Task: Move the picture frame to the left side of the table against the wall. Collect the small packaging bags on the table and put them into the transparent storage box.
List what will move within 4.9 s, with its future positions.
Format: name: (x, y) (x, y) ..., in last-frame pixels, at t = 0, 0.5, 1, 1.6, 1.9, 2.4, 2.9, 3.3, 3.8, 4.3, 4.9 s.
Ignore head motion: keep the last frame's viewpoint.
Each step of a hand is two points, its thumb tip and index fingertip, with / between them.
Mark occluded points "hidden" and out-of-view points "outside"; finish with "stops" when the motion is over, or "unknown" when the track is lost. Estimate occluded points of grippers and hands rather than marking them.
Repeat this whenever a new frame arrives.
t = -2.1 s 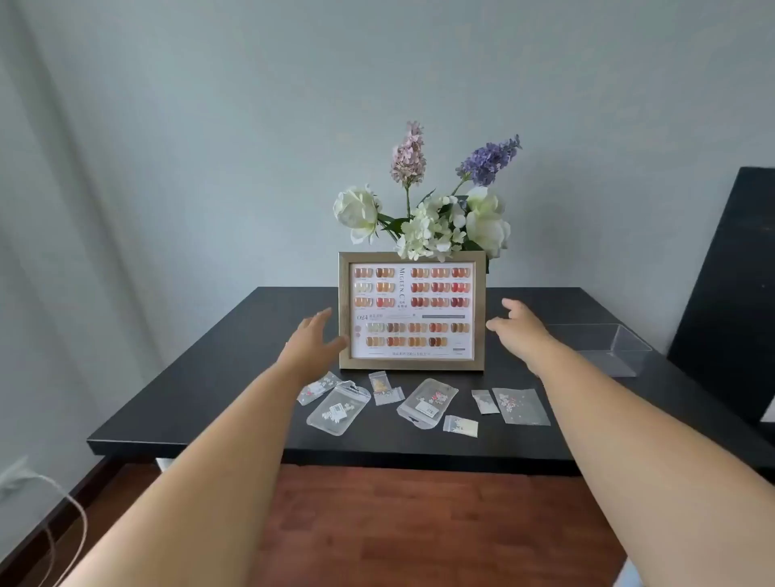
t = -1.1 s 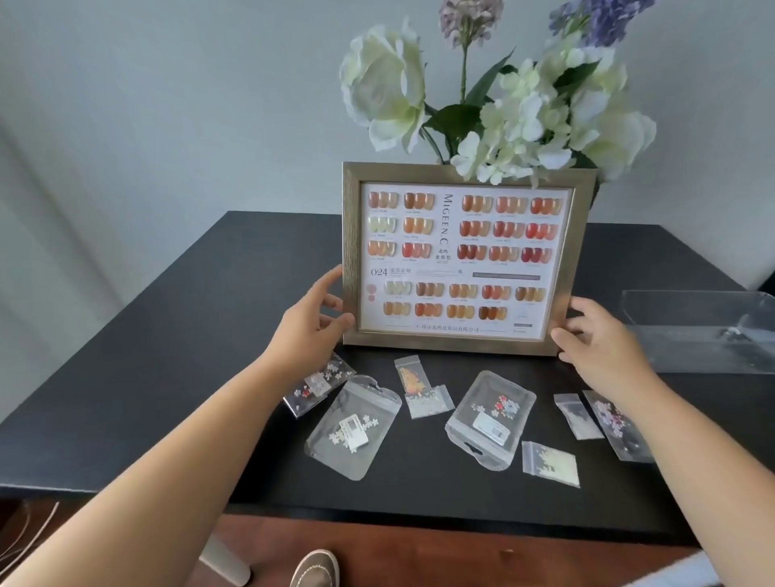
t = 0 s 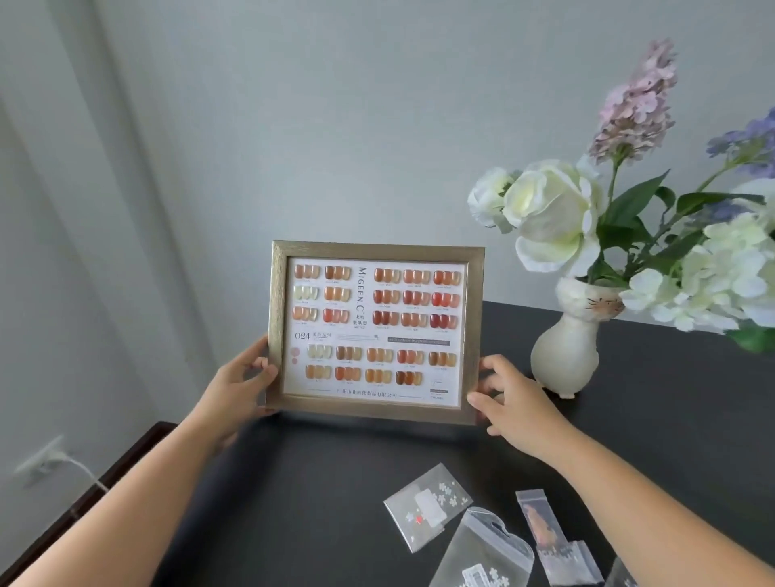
gold picture frame with nail colour chart: (374, 332) (364, 259) (382, 245) (410, 261) stops
flat clear bag of flower charms with label: (427, 506) (427, 506) (427, 506) (427, 506) (427, 506) (427, 506) (427, 506) (427, 506) (427, 506) (426, 501) (483, 451)
rounded clear pouch of white flower charms: (482, 562) (482, 562) (482, 562) (482, 562) (482, 562) (482, 562) (482, 562) (482, 562) (482, 562) (482, 562) (611, 528)
left hand: (274, 363)/(275, 331) (282, 292)/(293, 271) (314, 272)/(324, 268) (348, 286)/(344, 265) (351, 301)/(339, 275) (348, 319)/(323, 286) (390, 343)/(377, 304) (430, 394)/(441, 378) (455, 505)/(465, 466) (440, 528)/(466, 475) (507, 465)/(505, 422)
right hand: (464, 394)/(470, 363) (444, 303)/(442, 287) (447, 284)/(452, 268) (468, 305)/(476, 289) (468, 310)/(473, 293) (476, 320)/(483, 297) (481, 336)/(477, 317) (484, 362)/(467, 353) (494, 434)/(484, 414) (500, 546)/(501, 508) (662, 510)/(658, 503)

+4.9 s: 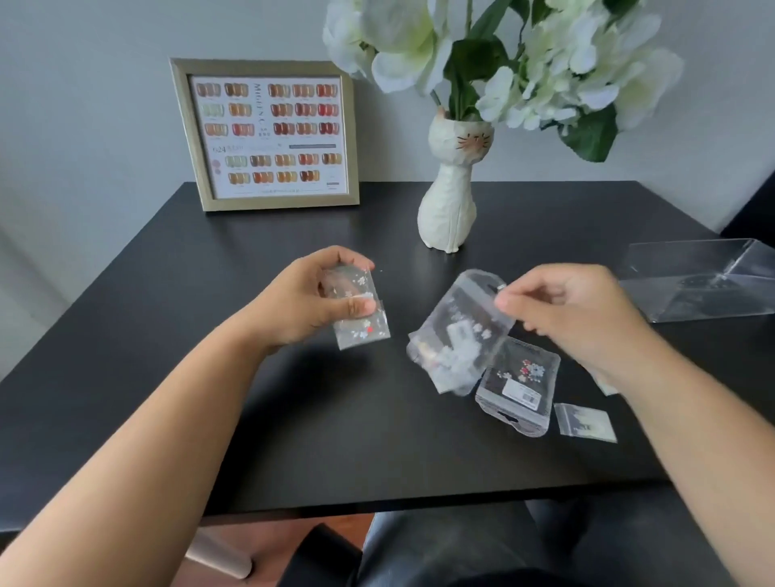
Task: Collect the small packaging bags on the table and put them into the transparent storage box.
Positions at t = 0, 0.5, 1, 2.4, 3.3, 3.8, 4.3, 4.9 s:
flat clear bag of flower charms with label: (356, 307) (554, 293) (679, 244) hidden hidden hidden hidden hidden
rounded clear pouch of white flower charms: (463, 332) (736, 222) (699, 269) hidden hidden hidden hidden hidden
rounded clear pouch of red and white charms: (518, 384) (518, 384) (518, 384) (512, 352) (615, 279) (668, 251) hidden hidden
flat clear bag of red and white charms: (604, 382) (604, 382) (604, 382) (647, 381) (731, 304) (729, 251) hidden hidden
left hand: (373, 308)/(370, 274) (565, 272)/(579, 255) (688, 232)/(703, 206) (526, 370)/(528, 289) (616, 281)/(604, 241) (650, 239)/(677, 213) (654, 249)/(679, 227) (481, 340)/(485, 301)
right hand: (496, 301)/(493, 296) outside (769, 257)/(762, 240) (658, 408)/(632, 341) (756, 312)/(738, 310) (764, 266)/(764, 229) (754, 264)/(750, 254) (601, 352)/(591, 326)

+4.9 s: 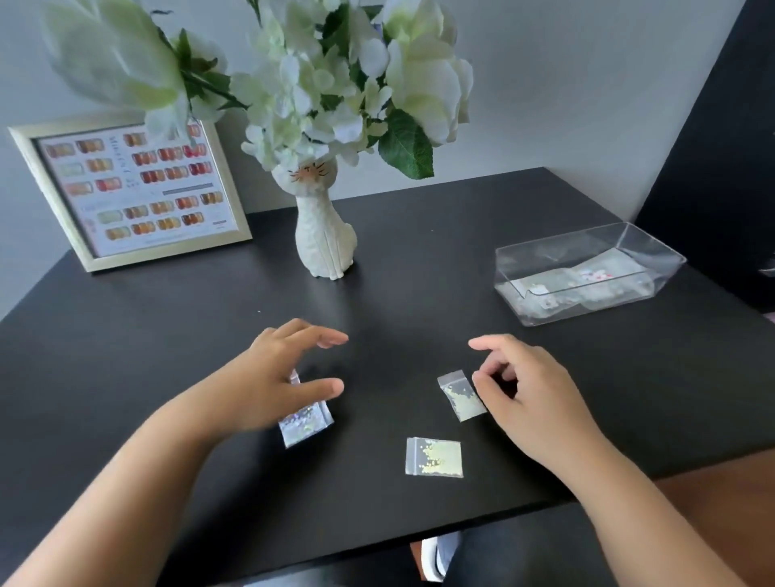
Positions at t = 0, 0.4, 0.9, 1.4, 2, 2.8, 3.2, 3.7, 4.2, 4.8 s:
small zip bag of orange pieces: hidden (289, 399) (306, 394) (311, 394) (415, 282) (546, 298) stops
small zip bag of silver glitter: (305, 422) (305, 422) (305, 422) (305, 422) (305, 422) (305, 422) (305, 422) (320, 402) (427, 312) (562, 255)
small zip bag of pale yellow pieces: (434, 458) (434, 458) (434, 458) (434, 458) (434, 458) (434, 458) (434, 458) (434, 451) (501, 337) (619, 249)
small zip bag of white pieces: (461, 396) (454, 389) (462, 389) (473, 380) (541, 340) hidden hidden hidden hidden hidden
left hand: (343, 382)/(352, 336) (305, 412)/(299, 366) (321, 417)/(312, 358) (307, 381)/(320, 375) (396, 271)/(408, 263) (512, 252)/(517, 228) (367, 385)/(379, 346) (342, 419)/(342, 389) (435, 311)/(427, 314) (543, 244)/(548, 237)
right hand: (476, 377)/(466, 348) (444, 407)/(456, 386) (460, 405)/(457, 374) (467, 393)/(459, 355) (548, 350)/(533, 328) (635, 266)/(623, 245) (490, 398)/(474, 383) (432, 472)/(431, 441) (507, 349)/(508, 363) (623, 246)/(630, 214)

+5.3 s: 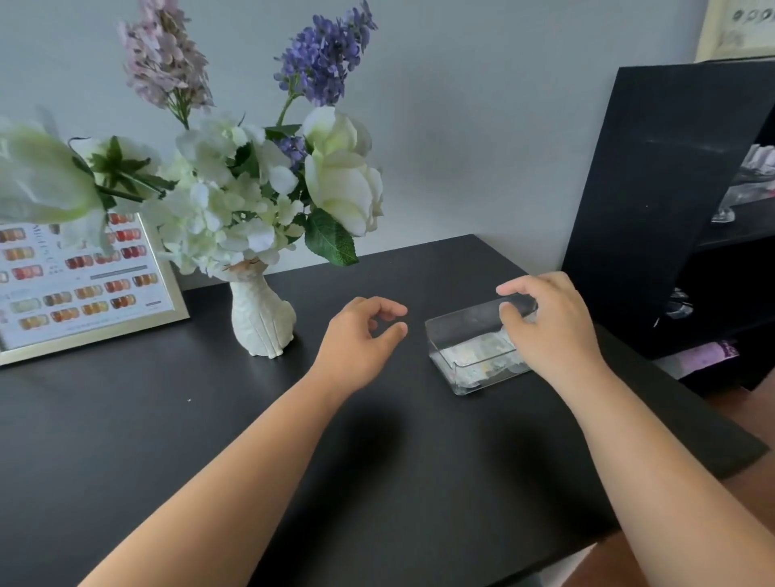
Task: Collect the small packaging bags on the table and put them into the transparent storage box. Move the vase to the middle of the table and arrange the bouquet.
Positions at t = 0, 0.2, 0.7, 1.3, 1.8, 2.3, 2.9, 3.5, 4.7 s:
white cat-shaped vase: (259, 307) (259, 307) (259, 307) (252, 308) (256, 295) (261, 275) (262, 275) (259, 268) (259, 268)
bouquet of white, pink and purple flowers: (230, 163) (230, 163) (230, 163) (242, 169) (242, 163) (249, 152) (251, 151) (245, 153) (238, 149)
left hand: (403, 324)/(408, 313) (342, 338)/(346, 329) (249, 380)/(250, 363) (252, 342)/(235, 317) (248, 322)/(236, 295) (254, 298)/(243, 275) (266, 312)/(241, 273) (208, 264)/(180, 238) (166, 204)/(187, 150)
right hand: (506, 305)/(495, 291) (452, 300)/(440, 291) (337, 348)/(328, 333) (278, 341)/(287, 301) (278, 323)/(284, 289) (278, 300)/(285, 268) (281, 309)/(286, 268) (293, 255)/(317, 227) (259, 171)/(242, 150)

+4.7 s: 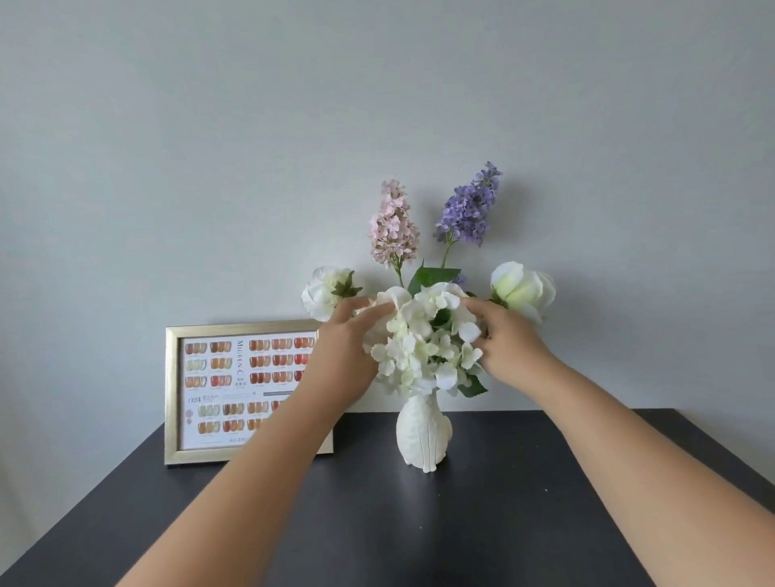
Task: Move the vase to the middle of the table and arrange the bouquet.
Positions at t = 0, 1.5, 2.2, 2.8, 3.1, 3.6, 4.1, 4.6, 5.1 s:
bouquet of white, pink and purple flowers: (430, 303) (419, 308) (413, 301) (421, 302) (423, 301) (420, 302) (423, 302) stops
left hand: (357, 353)/(389, 304) (412, 363)/(411, 334) (352, 288)/(314, 273) (380, 294)/(371, 295) (389, 301)/(397, 287) (389, 289)/(400, 294) (354, 289)/(368, 279) (401, 258)/(390, 265) (421, 271)/(412, 280)
right hand: (455, 333)/(440, 309) (491, 305)/(478, 289) (450, 314)/(446, 291) (447, 316)/(446, 298) (447, 318)/(446, 291) (445, 315)/(447, 282) (478, 303)/(477, 282) (453, 265)/(455, 278) (426, 274)/(428, 272)

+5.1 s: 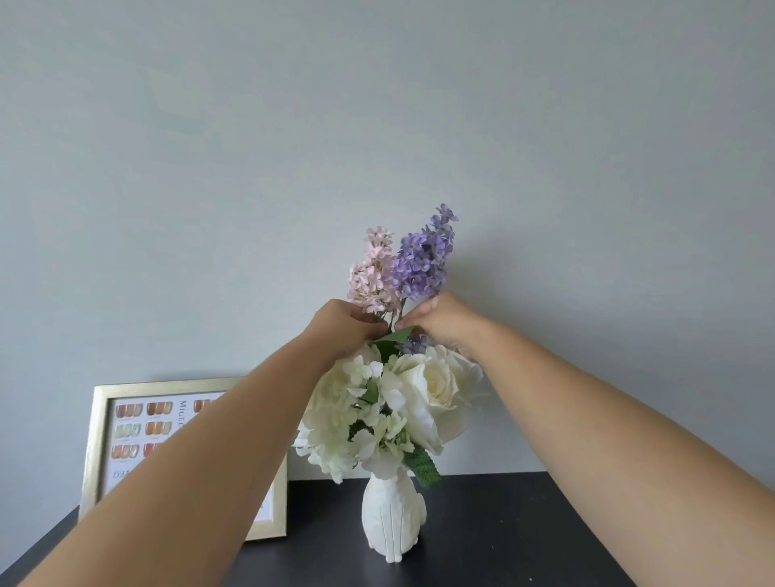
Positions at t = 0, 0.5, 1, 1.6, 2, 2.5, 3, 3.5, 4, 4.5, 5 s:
left hand: (388, 325)/(379, 333) (383, 347)/(371, 350) (382, 344)/(367, 348) (392, 349)/(370, 353) (376, 349)/(363, 356) (315, 323)/(327, 328) (317, 329)/(345, 329) (362, 362)/(333, 331) (377, 394)/(366, 336) (379, 448)/(376, 377) (340, 459)/(372, 422)
right hand: (393, 327)/(395, 326) (387, 346)/(405, 342) (385, 341)/(392, 323) (391, 335)/(399, 335) (394, 334)/(403, 335) (464, 323)/(459, 316) (418, 328)/(421, 305) (431, 392)/(420, 332) (436, 390)/(442, 337) (434, 398)/(439, 391) (449, 340)/(454, 342)

